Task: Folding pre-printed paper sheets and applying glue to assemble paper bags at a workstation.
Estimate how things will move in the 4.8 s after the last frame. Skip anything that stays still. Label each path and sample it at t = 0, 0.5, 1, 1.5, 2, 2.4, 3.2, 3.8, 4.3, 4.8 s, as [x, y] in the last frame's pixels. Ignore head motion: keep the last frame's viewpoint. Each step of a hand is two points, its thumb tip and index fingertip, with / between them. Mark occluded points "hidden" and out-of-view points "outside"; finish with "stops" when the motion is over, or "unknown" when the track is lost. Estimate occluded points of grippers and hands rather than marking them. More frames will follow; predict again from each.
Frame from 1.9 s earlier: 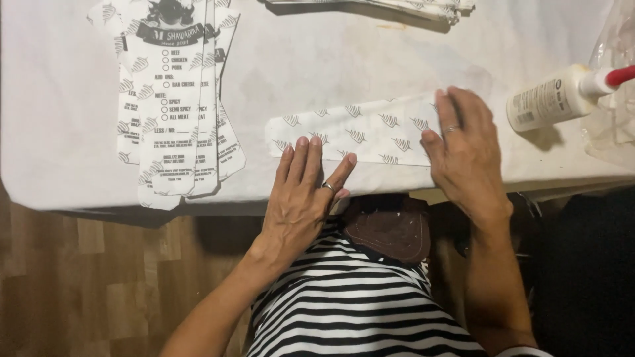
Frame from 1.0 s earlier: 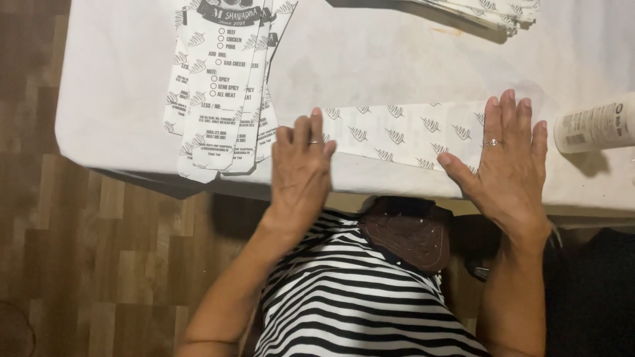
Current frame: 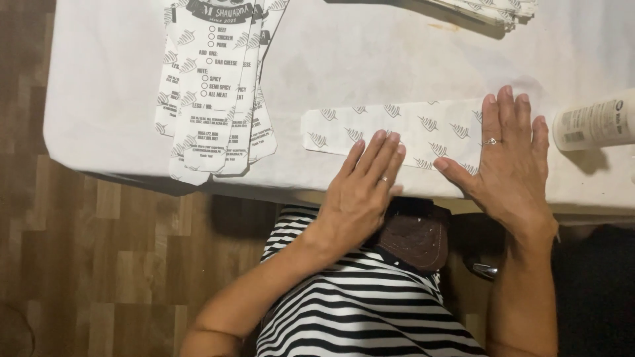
white glue bottle with red nozzle: [596, 123] [596, 123] [596, 123] [596, 123] [596, 123] [596, 123] [596, 123] outside [617, 84] [575, 93]
printed shawarma paper bag: [405, 133] [403, 133] [403, 120] [404, 126] [402, 135] [352, 137] [199, 61] stops
printed shawarma paper bag: hidden hidden hidden hidden hidden outside [409, 85] [419, 80] [422, 71] [419, 61]
left hand: [367, 183]/[402, 143] [338, 180]/[326, 150] [412, 155]/[430, 136] [382, 167]/[322, 96] [391, 186]/[412, 161] [324, 149]/[326, 113] [361, 130]/[361, 99] [368, 113]/[361, 111] [360, 87]/[352, 95] [356, 88]/[348, 97]
right hand: [436, 159]/[493, 94] [438, 158]/[494, 94] [440, 147]/[491, 78] [438, 150]/[493, 81] [458, 192]/[465, 173] [519, 82]/[516, 83] [547, 126]/[576, 123] [610, 144]/[630, 118] [616, 122]/[632, 115] [570, 106]/[612, 107]

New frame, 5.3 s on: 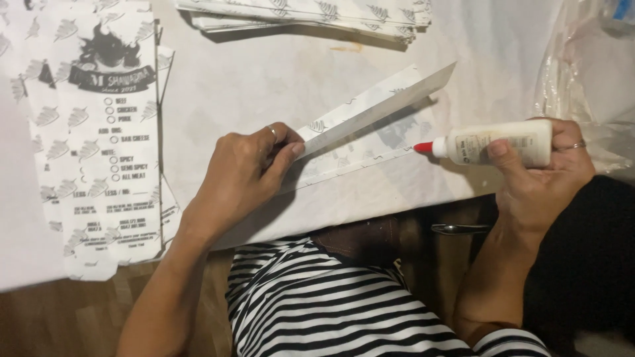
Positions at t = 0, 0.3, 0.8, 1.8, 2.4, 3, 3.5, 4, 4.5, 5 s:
white glue bottle with red nozzle: [493, 144] [410, 162] [308, 186] [515, 112] [519, 114] [519, 114] [519, 114] [514, 112] [524, 142] [508, 146]
printed shawarma paper bag: [349, 134] [343, 132] [334, 133] [345, 136] [344, 138] [347, 177] [97, 132] [108, 137] stops
printed shawarma paper bag: [313, 9] [313, 9] [313, 9] [313, 9] [313, 9] [313, 9] [319, 86] [330, 128] [337, 124] [346, 119]
left hand: [297, 145]/[294, 153] [293, 140]/[295, 150] [286, 138]/[290, 150] [336, 210]/[333, 168] [307, 230]/[304, 179] [325, 222]/[356, 186] [72, 164]/[23, 142] [317, 166]/[310, 141] [304, 149]/[301, 159] [294, 131]/[290, 130]
right hand: [494, 136]/[527, 132] [409, 157]/[429, 143] [311, 186]/[327, 163] [489, 113]/[566, 101] [384, 201]/[393, 148] [399, 87]/[405, 55] [363, 96]/[360, 84] [496, 127]/[565, 112] [521, 160]/[547, 136] [518, 147]/[537, 142]

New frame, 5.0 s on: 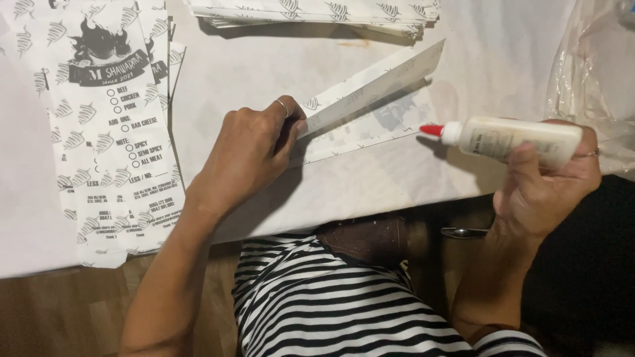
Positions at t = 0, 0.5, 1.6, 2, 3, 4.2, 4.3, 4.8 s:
white glue bottle with red nozzle: [514, 140] [516, 129] [299, 161] [515, 117] [507, 110] stops
printed shawarma paper bag: [347, 111] [346, 113] [314, 113] [322, 124] [330, 114] [111, 118] [114, 118] [123, 127]
printed shawarma paper bag: [317, 8] [317, 8] [317, 8] [317, 8] [317, 8] [316, 16] [313, 4] [338, 111]
left hand: [296, 124]/[293, 124] [298, 124]/[293, 125] [277, 112]/[282, 123] [302, 148]/[292, 143] [310, 207]/[309, 146] [100, 151]/[56, 131] [111, 139]/[77, 123] [325, 170]/[316, 138]
right hand: [524, 141]/[545, 136] [514, 115]/[545, 124] [303, 165]/[320, 144] [531, 143]/[524, 89] [358, 197]/[377, 123] [353, 72]/[356, 21] [361, 55]/[359, 18] [470, 131]/[500, 143]

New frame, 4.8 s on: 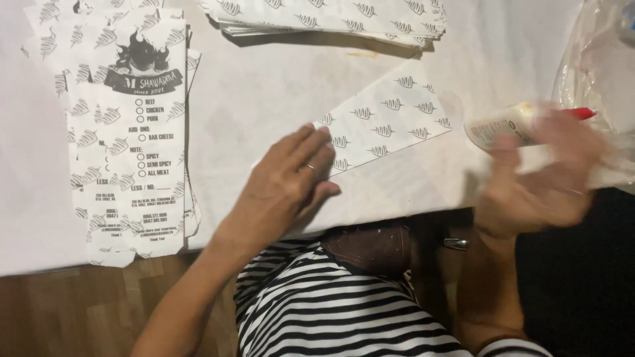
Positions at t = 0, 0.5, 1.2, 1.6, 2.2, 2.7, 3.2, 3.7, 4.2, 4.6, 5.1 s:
white glue bottle with red nozzle: [511, 127] [524, 151] [506, 139] [533, 129] [489, 135] [349, 170] [556, 132] [407, 175] [538, 114] [556, 100] [570, 111]
printed shawarma paper bag: [357, 127] [359, 131] [358, 130] [358, 129] [357, 131] [346, 125] [353, 135] [357, 132] [356, 193] [148, 132] [144, 136]
printed shawarma paper bag: [327, 13] [327, 13] [327, 13] [327, 13] [327, 13] [327, 13] [327, 13] [327, 13] [327, 13] [327, 13] outside
left hand: [340, 183]/[331, 151] [335, 166]/[329, 163] [319, 144]/[312, 151] [321, 145]/[313, 152] [319, 139]/[318, 147] [310, 133]/[312, 144] [341, 184]/[323, 167] [365, 218]/[359, 163] [333, 223]/[349, 213] [137, 159]/[105, 139] [313, 23]/[320, 15]
right hand: [482, 148]/[512, 160] [507, 156]/[530, 140] [513, 141]/[549, 138] [532, 124]/[572, 127] [495, 133]/[524, 133] [354, 177]/[374, 157] [571, 153]/[562, 119] [423, 193]/[397, 144] [536, 117]/[536, 108] [535, 108]/[569, 100] [567, 115]/[582, 110]

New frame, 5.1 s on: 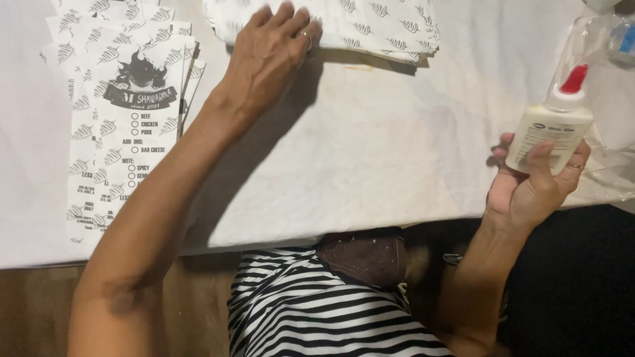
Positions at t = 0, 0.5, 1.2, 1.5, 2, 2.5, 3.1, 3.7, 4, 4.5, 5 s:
white glue bottle with red nozzle: [552, 132] [524, 151] [477, 148] [506, 136] [481, 135] [331, 161] [547, 145] [462, 147] [450, 153] [392, 175] [392, 167]
printed shawarma paper bag: [325, 24] [344, 125] [354, 125] [353, 122] [344, 124] [322, 127] [328, 133] [339, 128] [337, 129] [346, 130] [338, 136]
left hand: [301, 42]/[307, 34] [317, 160]/[322, 156] [321, 144]/[309, 147] [317, 140]/[310, 143] [312, 131]/[309, 139] [307, 120]/[305, 133] [314, 168]/[322, 161] [322, 167]/[327, 164] [322, 168]/[327, 165] [342, 190]/[344, 165] [329, 196]/[337, 168]
right hand: [547, 136]/[565, 132] [530, 158]/[554, 138] [488, 146]/[516, 140] [516, 125]/[541, 130] [494, 127]/[515, 129] [334, 165]/[355, 142] [555, 170]/[534, 130] [482, 163]/[471, 146] [476, 162]/[465, 159] [424, 180]/[415, 169] [430, 168]/[402, 151]

